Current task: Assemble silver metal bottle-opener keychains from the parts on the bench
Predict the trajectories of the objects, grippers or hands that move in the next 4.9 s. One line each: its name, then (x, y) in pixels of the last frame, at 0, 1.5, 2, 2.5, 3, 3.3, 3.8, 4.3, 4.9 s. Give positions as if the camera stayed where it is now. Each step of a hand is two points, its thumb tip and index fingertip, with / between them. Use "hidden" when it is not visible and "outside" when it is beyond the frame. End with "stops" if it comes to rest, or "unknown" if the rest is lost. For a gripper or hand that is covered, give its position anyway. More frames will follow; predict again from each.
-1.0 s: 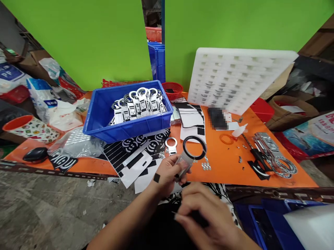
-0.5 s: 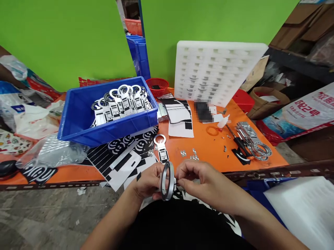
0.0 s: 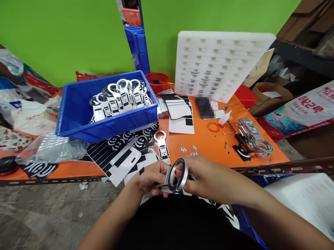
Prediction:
silver ring-headed metal opener: (174, 179) (172, 173) (171, 173) (172, 173) (171, 175) (173, 177) (174, 177) (179, 156) (174, 152)
left hand: (171, 183)/(174, 186) (169, 180)/(173, 181) (168, 179)/(172, 182) (168, 180)/(173, 181) (169, 180)/(173, 183) (169, 184)/(173, 185) (171, 180)/(174, 182) (172, 151)/(178, 163) (169, 147)/(173, 158)

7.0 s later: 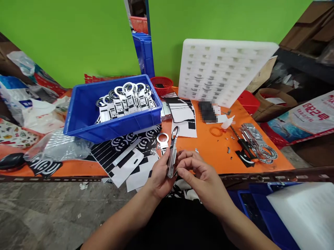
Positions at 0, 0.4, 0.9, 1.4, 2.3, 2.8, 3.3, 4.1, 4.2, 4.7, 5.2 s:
silver ring-headed metal opener: (173, 151) (171, 152) (170, 151) (170, 152) (168, 147) (161, 146) (166, 149) (172, 150) (172, 150) (173, 151) (177, 153)
left hand: (170, 148)/(180, 150) (169, 148)/(181, 152) (168, 149)/(179, 152) (168, 149)/(180, 152) (164, 147)/(177, 150) (157, 147)/(168, 144) (162, 146)/(174, 148) (169, 147)/(179, 148) (169, 147)/(179, 148) (168, 147)/(178, 151) (176, 150)/(180, 150)
right hand: (178, 166)/(178, 171) (173, 167)/(172, 171) (173, 168)/(171, 169) (172, 168)/(169, 167) (166, 169)/(167, 165) (163, 171)/(170, 170) (186, 157)/(184, 157) (187, 151)/(184, 151) (186, 151)/(184, 151) (190, 149)/(190, 146) (191, 161)/(190, 165)

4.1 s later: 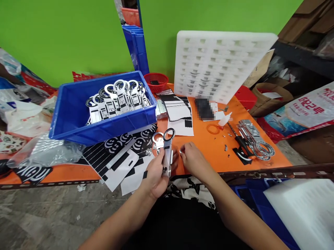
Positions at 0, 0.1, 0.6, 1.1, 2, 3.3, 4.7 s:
silver ring-headed metal opener: (168, 151) (168, 151) (168, 153) (171, 156) (167, 157) (164, 154) (157, 147)
left hand: (164, 148)/(174, 149) (164, 148)/(174, 149) (163, 148)/(174, 152) (171, 151)/(175, 151) (168, 151)/(172, 148) (164, 150)/(166, 144) (168, 160)/(167, 146)
right hand: (183, 151)/(181, 151) (183, 151)/(181, 151) (187, 149)/(186, 146) (186, 164)/(185, 168) (170, 172)/(168, 175) (170, 169)/(174, 164) (162, 173)/(163, 171)

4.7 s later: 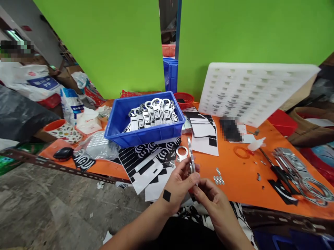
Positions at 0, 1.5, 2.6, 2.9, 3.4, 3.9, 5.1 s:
silver ring-headed metal opener: (192, 158) (140, 116) stops
silver ring-headed metal opener: (182, 156) (182, 156) (211, 176) (215, 180) (213, 175) (226, 183) (214, 176)
left hand: (200, 173)/(196, 159) (187, 168)/(187, 167) (203, 183)/(208, 175) (202, 184)/(209, 176) (208, 185)/(210, 186) (216, 191)/(213, 187) (207, 180)/(196, 184)
right hand: (192, 185)/(190, 184) (199, 175)/(196, 170) (216, 180)/(215, 169) (215, 182)/(212, 171) (223, 174)/(235, 158) (231, 167)/(229, 159) (189, 199)/(184, 197)

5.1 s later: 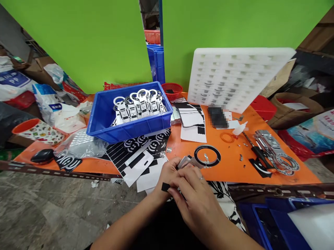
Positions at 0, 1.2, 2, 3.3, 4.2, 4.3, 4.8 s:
silver ring-headed metal opener: (197, 160) (184, 154) hidden (169, 162) (178, 181) stops
left hand: (193, 166)/(183, 170) (188, 158)/(183, 168) unknown
right hand: (176, 185)/(171, 184) (175, 195)/(173, 205) (174, 184)/(175, 190) (196, 165)/(198, 173) (195, 184)/(196, 189) stops

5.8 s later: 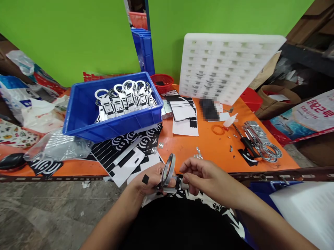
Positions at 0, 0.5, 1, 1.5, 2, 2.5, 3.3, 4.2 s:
silver ring-headed metal opener: (169, 177) (171, 181) (173, 185) (174, 184) (171, 179) (184, 158) (182, 157) (185, 148)
left hand: (177, 184)/(171, 186) (179, 190)/(170, 190) (180, 190)/(171, 191) (180, 189)/(175, 191) (180, 182)/(172, 186) (185, 164)/(183, 171) (180, 154)/(187, 163) (184, 147)/(193, 148)
right hand: (183, 174)/(181, 176) (181, 183)/(178, 181) (179, 186)/(178, 183) (178, 187)/(177, 182) (180, 187)/(178, 176) (182, 164)/(181, 166) (203, 148)/(200, 151) (204, 154)/(202, 154)

